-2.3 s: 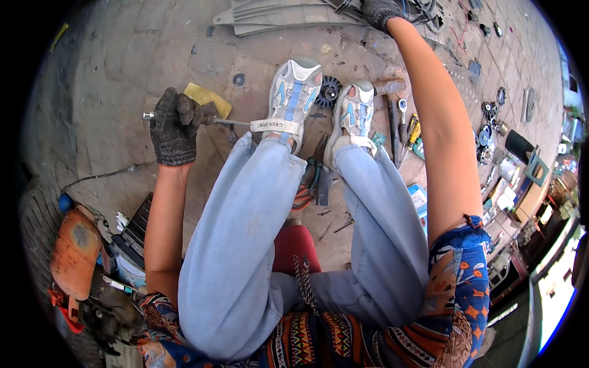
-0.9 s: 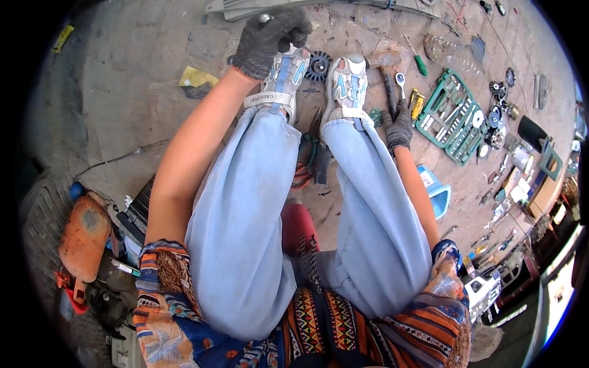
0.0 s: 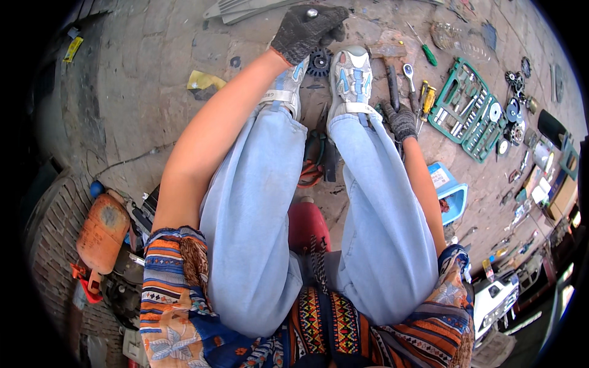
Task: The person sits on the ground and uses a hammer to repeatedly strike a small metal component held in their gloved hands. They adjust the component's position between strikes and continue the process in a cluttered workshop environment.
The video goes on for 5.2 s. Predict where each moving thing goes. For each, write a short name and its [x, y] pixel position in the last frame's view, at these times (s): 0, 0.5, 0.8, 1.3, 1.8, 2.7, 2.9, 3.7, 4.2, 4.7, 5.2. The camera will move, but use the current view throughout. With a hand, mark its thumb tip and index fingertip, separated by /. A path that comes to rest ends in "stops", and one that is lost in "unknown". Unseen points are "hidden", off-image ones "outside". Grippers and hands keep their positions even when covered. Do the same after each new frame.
heavy rusty hammer with dark handle: [391, 75] [392, 69] [410, 66] [462, 21] [401, 19] [382, 44] [380, 45] stops
black-handled screwdriver with steel striking cap: [315, 24] [322, 18] [345, 29] [350, 30] [325, 22] [335, 14] [336, 13] [336, 9] [334, 7] [334, 6] [344, 8]
left hand: [343, 14]/[339, 32] [343, 26]/[345, 24] [365, 37]/[362, 38] [365, 40]/[361, 40] [353, 27]/[347, 32] [362, 25]/[357, 32] [361, 18]/[357, 31] [359, 20]/[347, 28] [361, 9]/[346, 24] [362, 9]/[348, 24] [367, 22]/[358, 27]
right hand: [382, 102]/[391, 114] [409, 92]/[389, 94] [406, 99]/[403, 100] [449, 92]/[435, 92] [427, 98]/[411, 121] [411, 107]/[400, 127] stops

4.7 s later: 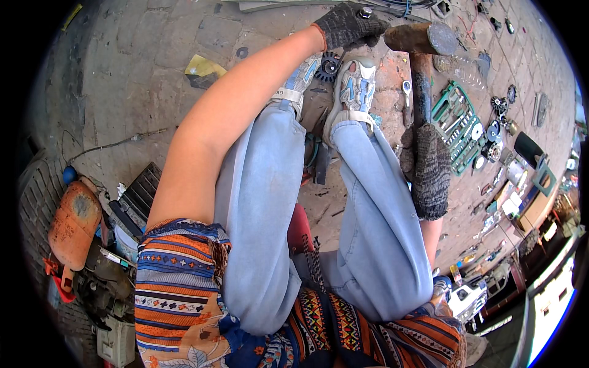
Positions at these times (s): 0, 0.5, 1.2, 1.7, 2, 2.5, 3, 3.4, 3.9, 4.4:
heavy rusty hammer with dark handle: [421, 74] [420, 74] [426, 75] [467, 88] [452, 88] [449, 85] [428, 100] [456, 95] [450, 95] [446, 94]
black-handled screwdriver with steel striking cap: [363, 18] [367, 22] [381, 54] [378, 36] [381, 37] [378, 35] [375, 66] [368, 28] [374, 34] [382, 37]
left hand: [388, 28]/[370, 38] [386, 39]/[376, 41] [391, 73]/[378, 67] [390, 58]/[382, 55] [389, 58]/[387, 57] [375, 55]/[386, 53] [385, 75]/[374, 65] [385, 51]/[376, 49] [392, 53]/[372, 55] [396, 57]/[384, 59]
right hand: [423, 125]/[406, 141] [422, 124]/[406, 141] [424, 136]/[427, 135] [454, 142]/[432, 144] [444, 141]/[424, 146] [442, 137]/[421, 145] [416, 152]/[418, 145] [446, 140]/[426, 149] [441, 140]/[422, 150] [439, 138]/[420, 151]

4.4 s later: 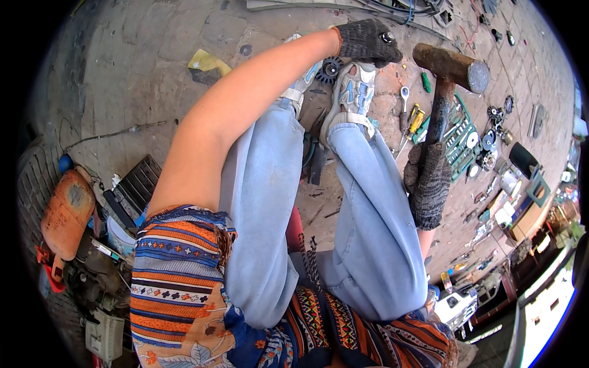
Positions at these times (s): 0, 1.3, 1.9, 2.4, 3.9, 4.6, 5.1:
heavy rusty hammer with dark handle: [443, 99] [442, 98] [454, 100] [433, 109] [422, 118] [433, 114] [434, 113]
black-handled screwdriver with steel striking cap: [383, 41] [383, 38] [397, 62] [396, 71] [377, 62] [390, 55] [369, 32]
left hand: [395, 62]/[383, 63] [398, 58]/[384, 60] [400, 82]/[383, 79] [398, 87]/[384, 81] [382, 84]/[369, 78] [391, 73]/[390, 68] [377, 53]/[374, 29]
right hand: [435, 141]/[416, 153] [436, 142]/[415, 153] [446, 146]/[425, 154] [425, 167]/[423, 169] [430, 158]/[410, 170] [429, 155]/[409, 167] [421, 156]/[407, 165]

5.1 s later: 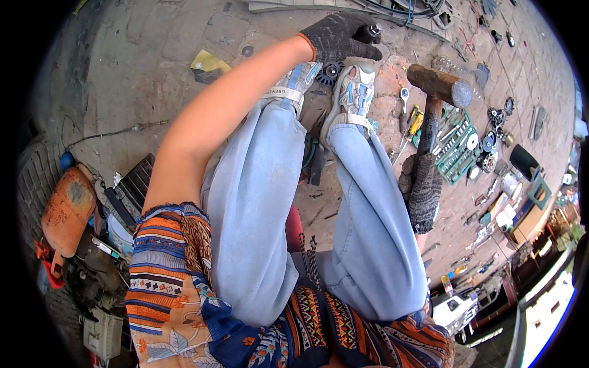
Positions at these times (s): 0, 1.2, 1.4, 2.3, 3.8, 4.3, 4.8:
heavy rusty hammer with dark handle: [433, 113] [427, 112] [427, 111] [452, 102] [442, 102] [438, 100] [497, 123]
black-handled screwdriver with steel striking cap: [369, 34] [365, 25] [365, 29] [366, 46] [351, 23] [352, 25] [369, 51]
right hand: [420, 156]/[406, 165] [421, 154]/[402, 166] [420, 154]/[402, 166] [443, 145]/[420, 158] [434, 146]/[411, 156] [431, 144]/[412, 153] [447, 155]/[431, 167]

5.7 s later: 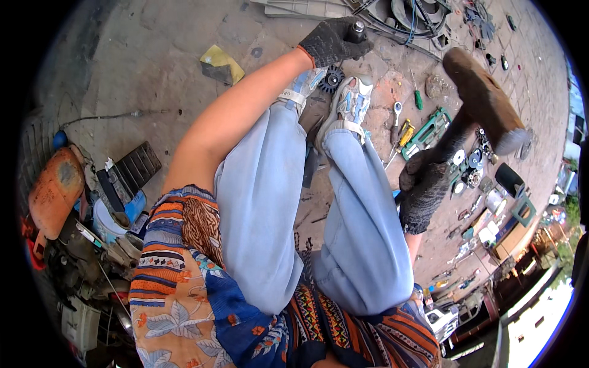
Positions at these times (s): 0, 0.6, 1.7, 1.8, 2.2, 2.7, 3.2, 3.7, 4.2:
heavy rusty hammer with dark handle: [462, 127] [442, 115] [429, 86] [411, 81] [412, 82] [411, 91] stops
black-handled screwdriver with steel striking cap: [355, 33] [356, 28] [364, 52] [363, 51] [346, 32] [347, 29] [354, 28] [358, 28] [361, 29]
left hand: [372, 48]/[364, 40] [373, 45]/[360, 31] [372, 65]/[365, 50] [373, 66]/[364, 51] [365, 48]/[353, 36] [363, 43]/[356, 33] [367, 41]/[359, 30] [369, 41]/[363, 31] [371, 43]/[364, 32]
right hand: [433, 155]/[415, 158] [429, 150]/[406, 158] [413, 128]/[402, 139] [396, 136]/[395, 129] [410, 124]/[393, 139] [410, 130]/[393, 144] stops

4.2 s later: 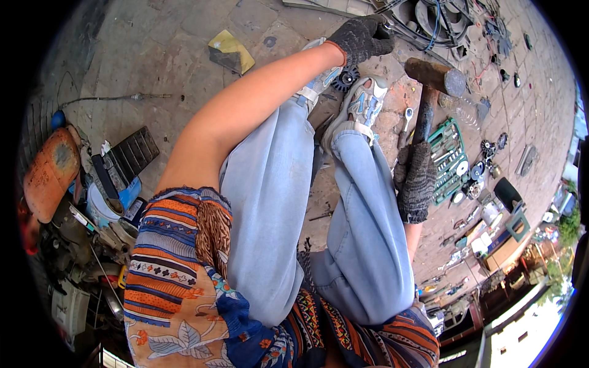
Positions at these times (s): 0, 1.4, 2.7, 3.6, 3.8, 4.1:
heavy rusty hammer with dark handle: [428, 104] [431, 91] [438, 96] [478, 103] [444, 106] [479, 105]
black-handled screwdriver with steel striking cap: [383, 31] [388, 59] [373, 43] [380, 56] [382, 57] [365, 31]
left hand: [392, 46]/[386, 34] [390, 75]/[391, 65] [377, 59]/[381, 44] [380, 71]/[385, 60] [381, 74]/[385, 62] [378, 50]/[378, 37]
right hand: [423, 142]/[403, 156] [417, 145]/[420, 142] [431, 140]/[412, 152] [459, 150]/[434, 155] [423, 150]/[420, 152] [456, 142]/[432, 151]

